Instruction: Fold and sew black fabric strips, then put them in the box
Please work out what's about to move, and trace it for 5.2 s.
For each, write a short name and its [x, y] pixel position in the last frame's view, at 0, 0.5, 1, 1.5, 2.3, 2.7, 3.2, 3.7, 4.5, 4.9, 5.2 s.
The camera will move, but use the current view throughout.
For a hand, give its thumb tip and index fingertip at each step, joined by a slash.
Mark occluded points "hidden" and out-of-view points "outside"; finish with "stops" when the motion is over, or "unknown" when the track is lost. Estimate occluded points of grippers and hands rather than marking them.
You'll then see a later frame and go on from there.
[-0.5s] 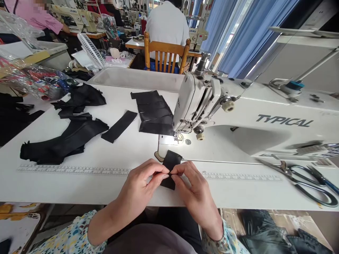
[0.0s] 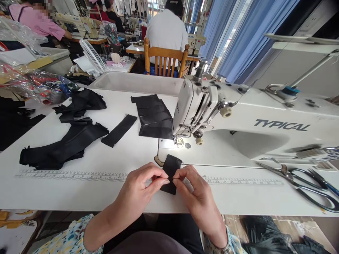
left hand: [165, 177]/[166, 181] [168, 179]/[167, 184] [170, 174]/[171, 180] [170, 173]/[165, 178] [172, 175]/[179, 173] [172, 176]/[182, 172] [170, 175]/[177, 175] [172, 177]/[175, 178] [173, 177]/[181, 174] stops
right hand: [177, 178]/[175, 184] [179, 179]/[178, 186] [183, 174]/[182, 181] [183, 174]/[183, 181] [184, 176]/[181, 172] [183, 177]/[180, 173] [184, 177]/[180, 179] stops

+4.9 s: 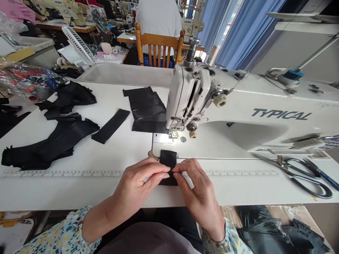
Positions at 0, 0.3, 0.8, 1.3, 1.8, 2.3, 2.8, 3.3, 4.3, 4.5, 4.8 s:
left hand: [165, 174]/[172, 170] [165, 174]/[172, 169] [165, 174]/[166, 177] [166, 177]/[159, 180] [166, 193]/[163, 201] [164, 192]/[164, 198] [164, 191]/[163, 199] [163, 192]/[164, 202] [165, 187]/[162, 198] [165, 187]/[163, 198] [164, 186]/[168, 191]
right hand: [178, 173]/[173, 174] [179, 173]/[175, 175] [180, 174]/[177, 177] [177, 174]/[176, 180] [183, 194]/[177, 198] [182, 195]/[177, 198] [183, 194]/[180, 199] [184, 197]/[179, 201] [185, 193]/[184, 201] [185, 192]/[184, 200] [185, 192]/[183, 196]

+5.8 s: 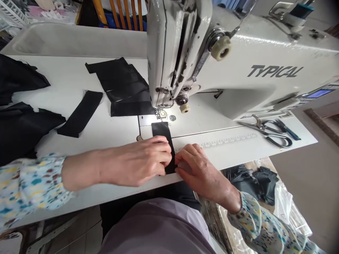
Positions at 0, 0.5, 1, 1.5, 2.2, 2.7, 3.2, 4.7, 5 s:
black fabric strip: [166, 145] [163, 142] [157, 139] [139, 134] [136, 131] stops
left hand: [164, 167]/[163, 178] [169, 167]/[160, 175] [169, 169]/[167, 176] [164, 138]/[167, 143] [161, 129]/[162, 137] [160, 130]/[162, 136] [160, 129]/[160, 137] stops
right hand: [182, 168]/[178, 167] [181, 166]/[180, 168] [183, 160]/[179, 159] [180, 144]/[169, 137] [174, 134]/[163, 128] stops

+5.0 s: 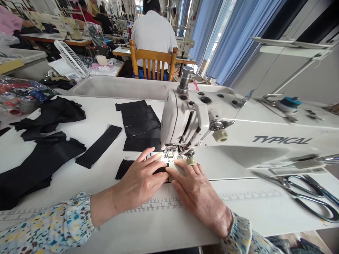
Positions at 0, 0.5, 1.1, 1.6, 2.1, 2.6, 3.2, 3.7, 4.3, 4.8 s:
black fabric strip: [141, 170] [141, 169] [141, 169] [138, 169] [138, 166] [139, 163] [138, 162] [139, 160] stops
left hand: [164, 173]/[163, 181] [164, 173]/[164, 182] [165, 174]/[165, 181] [162, 170]/[159, 180] [164, 166]/[165, 171] [164, 164]/[167, 168] stops
right hand: [177, 179]/[167, 168] [177, 178]/[167, 170] [176, 178]/[167, 169] [175, 177]/[166, 166] [173, 171]/[166, 161] [172, 170]/[165, 161] stops

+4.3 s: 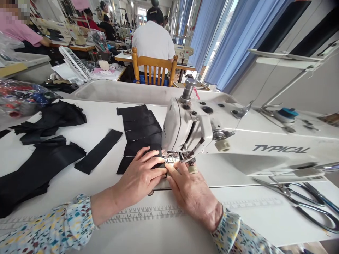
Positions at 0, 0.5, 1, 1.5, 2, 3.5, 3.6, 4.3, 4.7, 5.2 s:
black fabric strip: [139, 166] [140, 165] [139, 164] [140, 165] [139, 167] [140, 167] [140, 167] [141, 162] [141, 161] [141, 159]
left hand: [163, 170]/[167, 174] [162, 170]/[165, 175] [162, 169]/[165, 175] [162, 169]/[166, 174] [164, 173]/[167, 175] [159, 178]/[165, 178] [159, 179]/[168, 177] [160, 171]/[168, 171] [161, 171]/[169, 168] [161, 167]/[166, 167]
right hand: [171, 177]/[165, 164] [170, 177]/[164, 165] [170, 177]/[164, 166] [170, 176]/[165, 165] [172, 177]/[166, 171] [174, 186]/[165, 178] [174, 188]/[165, 178] [176, 184]/[166, 171] [173, 177]/[166, 167] [170, 178]/[166, 166]

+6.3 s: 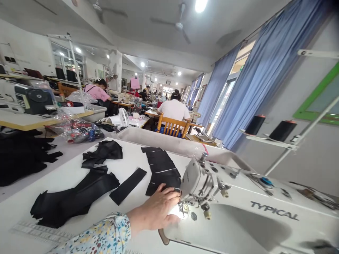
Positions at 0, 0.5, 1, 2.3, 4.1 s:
black fabric strip: [162, 190] [163, 192] [165, 203] stops
black fabric strip: [128, 186] [128, 186] [128, 186] [172, 246] hidden
left hand: [181, 216]/[181, 206] [174, 218]/[178, 199] [105, 232]/[124, 218] [150, 241]/[157, 218] unknown

